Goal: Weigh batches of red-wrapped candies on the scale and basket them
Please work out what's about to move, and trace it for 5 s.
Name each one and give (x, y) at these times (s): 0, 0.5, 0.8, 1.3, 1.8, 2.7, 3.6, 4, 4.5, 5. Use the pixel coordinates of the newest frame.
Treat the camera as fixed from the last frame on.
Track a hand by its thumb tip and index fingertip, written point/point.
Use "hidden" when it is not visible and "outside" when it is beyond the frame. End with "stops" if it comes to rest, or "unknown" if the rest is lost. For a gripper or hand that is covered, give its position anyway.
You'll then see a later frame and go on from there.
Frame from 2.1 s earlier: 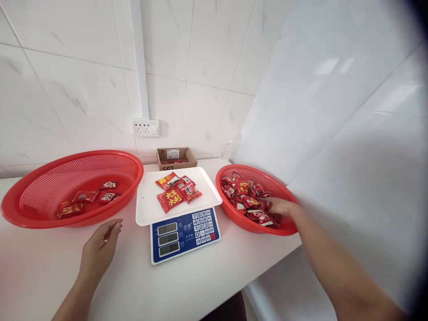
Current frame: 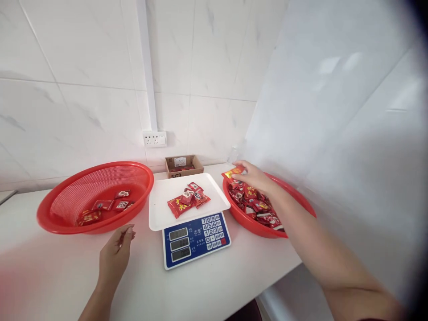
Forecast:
red candy packet with white logo: (188, 194) (188, 194) (188, 194) (188, 194) (188, 194) (188, 194) (188, 194) (188, 194) (188, 201) (187, 203)
red and orange candy packet: (233, 172) (242, 196) stops
small red candy packet: hidden hidden hidden (266, 194) (202, 183) hidden (191, 189) stops
bunch of red candy packets: (181, 205) (181, 205) (181, 205) (181, 205) (181, 205) (180, 205) (181, 203) (181, 203) (185, 198) (186, 201)
left hand: (131, 231)/(131, 228) (133, 231)/(133, 228) (133, 231)/(133, 228) (135, 232)/(135, 229) (134, 231)/(135, 229) (134, 231)/(137, 230) (133, 233)/(137, 229) (152, 232)/(155, 227) (190, 208)/(189, 201) (183, 200)/(184, 201)
right hand: (231, 176)/(229, 166) (257, 197)/(256, 192) (267, 185)/(263, 185) (269, 198)/(267, 197) (202, 176)/(200, 171) (174, 200)/(172, 193) (247, 213)/(247, 211) stops

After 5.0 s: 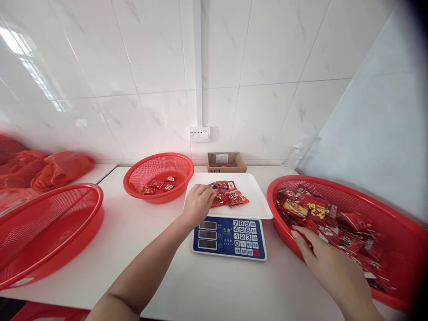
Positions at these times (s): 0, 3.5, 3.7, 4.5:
bunch of red candy packets: (218, 194) (213, 195) (225, 192) (196, 162)
left hand: (215, 193)/(216, 194) (202, 199)/(202, 180) (233, 210)/(232, 184) (201, 163)/(196, 164)

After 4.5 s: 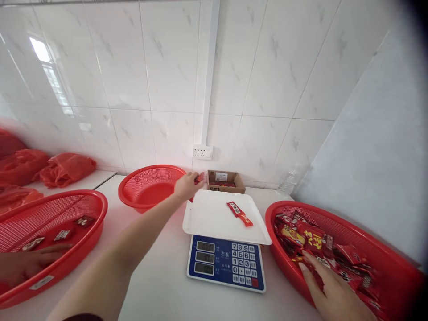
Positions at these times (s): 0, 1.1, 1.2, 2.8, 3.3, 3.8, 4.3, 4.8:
bunch of red candy packets: (199, 179) (149, 199) stops
red candy packet with black and white lettering: (239, 213) (240, 211) (216, 187) hidden hidden hidden hidden hidden
handful of small red candies: hidden hidden hidden hidden hidden (335, 264) (253, 219) (234, 211)
left hand: (204, 181)/(198, 181) (236, 211)/(234, 208) (213, 193)/(214, 191) (171, 220)/(173, 216) stops
right hand: (304, 265)/(302, 254) (304, 266)/(301, 257) (303, 265)/(300, 256) (308, 261)/(311, 237) (341, 260)/(332, 250) (335, 271)/(341, 273) (250, 225)/(245, 216) (230, 198)/(229, 195)

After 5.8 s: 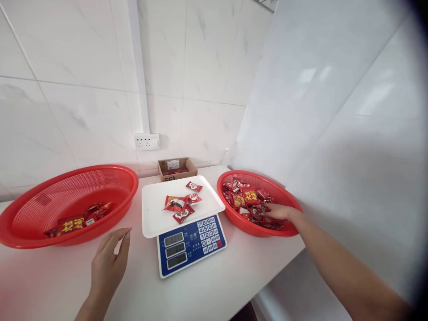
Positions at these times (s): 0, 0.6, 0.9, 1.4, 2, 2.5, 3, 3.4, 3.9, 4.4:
handful of red candy packets: hidden (259, 212) (261, 203) (247, 192) (206, 192) (206, 191) (245, 194) (253, 198) (213, 201) (218, 204)

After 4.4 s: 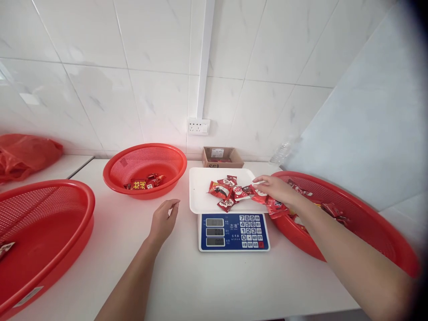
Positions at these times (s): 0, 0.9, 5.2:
left hand: (177, 205)/(180, 203) (178, 206)/(182, 204) (214, 198)/(210, 182)

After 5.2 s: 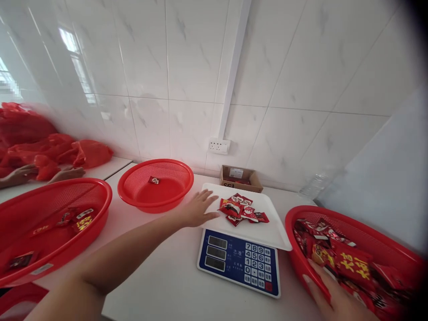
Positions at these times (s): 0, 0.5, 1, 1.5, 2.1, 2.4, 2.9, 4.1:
red and orange candy packet: (230, 208) (236, 211) (195, 181) (172, 194) (172, 194) (172, 194) hidden hidden
handful of small red candies: (245, 210) (245, 210) (245, 210) (245, 210) (260, 216) (239, 195) (161, 182) (159, 190)
left hand: (219, 215)/(219, 198) (238, 221)/(243, 201) (199, 187)/(203, 175) (216, 196)/(212, 179) (265, 226)/(260, 216) (239, 201)/(236, 197) (177, 186)/(173, 179) (189, 217)/(192, 216)
right hand: (311, 280)/(307, 261) (311, 276)/(308, 262) (312, 276)/(307, 261) (313, 276)/(307, 260) (313, 276)/(306, 261) (314, 277)/(308, 262) (314, 275)/(308, 260) (313, 252)/(306, 245)

